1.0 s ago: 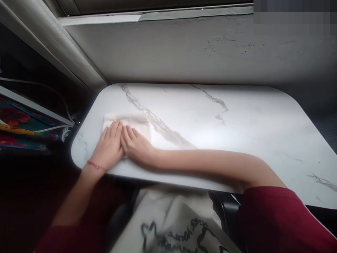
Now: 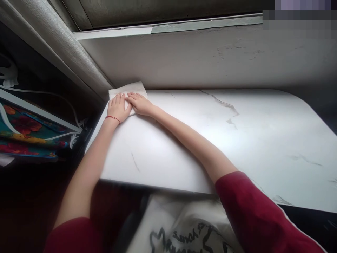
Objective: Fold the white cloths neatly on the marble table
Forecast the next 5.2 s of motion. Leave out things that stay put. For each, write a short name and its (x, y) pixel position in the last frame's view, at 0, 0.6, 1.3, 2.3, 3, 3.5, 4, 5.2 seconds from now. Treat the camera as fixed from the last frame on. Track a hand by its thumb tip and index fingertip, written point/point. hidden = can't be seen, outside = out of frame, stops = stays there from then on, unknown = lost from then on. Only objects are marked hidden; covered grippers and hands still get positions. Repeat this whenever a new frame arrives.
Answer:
folded white cloth: (128, 97) (118, 130) (139, 123) (177, 94) (224, 166) (230, 121) (237, 96) (252, 115)
left hand: (130, 104)/(125, 95) (120, 142)/(118, 122) (141, 134)/(136, 118) (180, 102)/(174, 91) (220, 163)/(215, 156) (231, 120)/(229, 115) (236, 95)/(235, 92) (251, 118)/(250, 112)
right hand: (132, 104)/(125, 98) (121, 135)/(117, 131) (144, 134)/(139, 126) (182, 102)/(175, 95) (232, 163)/(225, 160) (235, 124)/(229, 117) (237, 103)/(234, 91) (253, 126)/(251, 112)

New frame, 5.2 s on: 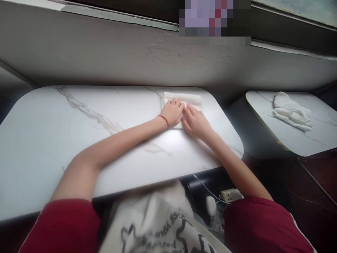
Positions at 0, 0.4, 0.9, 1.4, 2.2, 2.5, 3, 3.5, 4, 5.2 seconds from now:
folded white cloth: (182, 110) (214, 144) (211, 109) (201, 94) (203, 93) (201, 98) (214, 134) (194, 110) (186, 93) (180, 130)
left hand: (181, 112)/(181, 108) (213, 153)/(212, 143) (214, 115)/(211, 105) (204, 97)/(199, 90) (203, 98)/(200, 90) (203, 105)/(199, 96) unknown
right hand: (183, 118)/(182, 108) (213, 154)/(211, 140) (215, 115)/(211, 106) (204, 98)/(199, 89) (204, 98)/(199, 90) (205, 105)/(199, 96) (219, 143)/(214, 126) (194, 119)/(193, 104) (187, 101)/(185, 92) (184, 138)/(179, 122)

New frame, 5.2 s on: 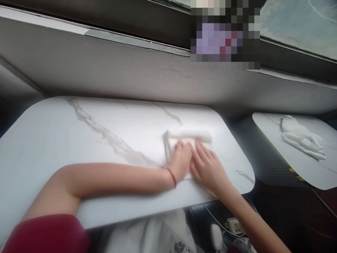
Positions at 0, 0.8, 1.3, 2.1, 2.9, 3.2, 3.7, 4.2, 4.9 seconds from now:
folded white cloth: (187, 150) (163, 110) (162, 113) (130, 146) (99, 111) (99, 111) (96, 125) (110, 210) (44, 181)
left hand: (188, 161)/(190, 147) (159, 116)/(160, 106) (158, 120)/(159, 111) (125, 153)/(129, 136) (92, 117)/(96, 107) (92, 116)/(97, 107) (93, 135)/(97, 122) (102, 234)/(103, 206) (30, 199)/(35, 170)
right hand: (192, 160)/(188, 142) (162, 115)/(164, 104) (162, 119)/(162, 108) (127, 159)/(126, 138) (94, 118)/(94, 105) (94, 118)/(95, 106) (95, 136)/(96, 121) (112, 243)/(97, 211) (29, 207)/(26, 171)

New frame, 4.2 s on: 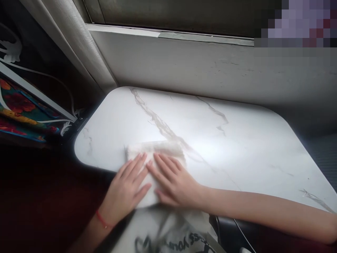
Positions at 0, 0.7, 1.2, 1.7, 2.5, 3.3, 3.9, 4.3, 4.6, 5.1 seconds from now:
folded white cloth: (155, 169) (116, 137) (134, 97) (140, 91) (156, 134) (190, 100) (191, 100) (190, 100) (191, 100) (214, 138)
left hand: (148, 182)/(150, 164) (110, 144)/(112, 128) (129, 98)/(132, 92) (135, 92)/(136, 87) (152, 142)/(153, 123) (187, 108)/(184, 96) (190, 105)/(186, 94) (191, 105)/(187, 95) (191, 105)/(187, 95) (212, 146)/(210, 129)
right hand: (154, 191)/(147, 165) (110, 149)/(109, 127) (129, 103)/(130, 91) (135, 95)/(136, 85) (153, 146)/(152, 125) (189, 107)/(187, 99) (191, 105)/(187, 94) (193, 104)/(188, 96) (193, 105)/(190, 97) (218, 146)/(214, 129)

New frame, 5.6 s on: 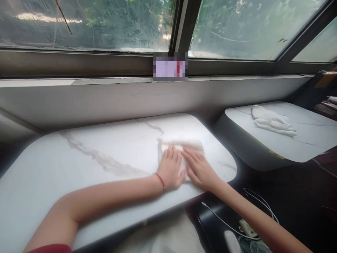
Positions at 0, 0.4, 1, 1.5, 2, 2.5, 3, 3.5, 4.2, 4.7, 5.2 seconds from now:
folded white cloth: (182, 157) (179, 130) (183, 119) (184, 120) (187, 130) (205, 164) (177, 140) (158, 126) (155, 125) (165, 163) (144, 171)
left hand: (184, 170)/(179, 151) (181, 138)/(176, 126) (187, 125)/(180, 116) (187, 125)/(180, 117) (190, 138)/(184, 126) (208, 184)/(201, 159) (180, 153)/(175, 137) (160, 135)/(156, 123) (158, 133)/(153, 122) (169, 178)/(162, 158) (151, 183)/(140, 161)
right hand: (187, 166)/(179, 149) (182, 135)/(176, 127) (188, 123)/(182, 117) (188, 123)/(182, 118) (192, 135)/(186, 128) (210, 176)/(202, 159) (182, 148)/(175, 137) (162, 132)/(158, 124) (159, 129)/(154, 122) (170, 162)/(163, 160) (146, 172)/(138, 164)

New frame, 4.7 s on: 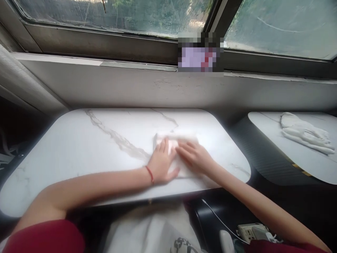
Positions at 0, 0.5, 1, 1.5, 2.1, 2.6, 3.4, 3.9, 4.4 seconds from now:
folded white cloth: (176, 153) (155, 156) (133, 120) (130, 116) (129, 116) (127, 132) (81, 160) (90, 125) (92, 117)
left hand: (178, 167)/(173, 148) (160, 168)/(152, 147) (136, 128)/(129, 115) (132, 122)/(126, 111) (131, 122)/(127, 112) (127, 141)/(123, 127) (76, 172)/(75, 152) (83, 127)/(85, 118) (84, 115)/(88, 111)
right hand: (181, 153)/(174, 150) (158, 157)/(150, 149) (133, 121)/(129, 116) (130, 117)/(126, 112) (130, 117)/(126, 112) (126, 135)/(123, 127) (74, 169)/(71, 155) (86, 129)/(85, 120) (89, 119)/(88, 113)

